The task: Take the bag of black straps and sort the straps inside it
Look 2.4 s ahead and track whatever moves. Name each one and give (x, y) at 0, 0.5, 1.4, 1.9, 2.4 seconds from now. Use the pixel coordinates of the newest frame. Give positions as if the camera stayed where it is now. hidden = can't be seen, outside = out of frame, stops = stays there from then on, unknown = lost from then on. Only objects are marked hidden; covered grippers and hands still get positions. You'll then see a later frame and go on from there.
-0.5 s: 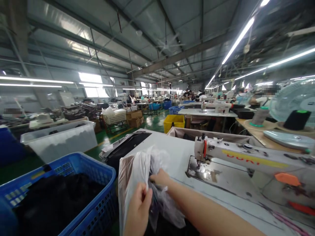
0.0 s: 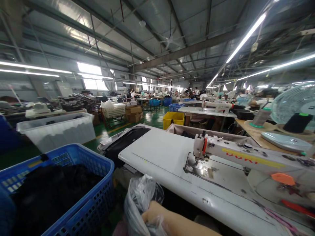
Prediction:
clear plastic bag of black straps: (142, 212) outside outside outside outside

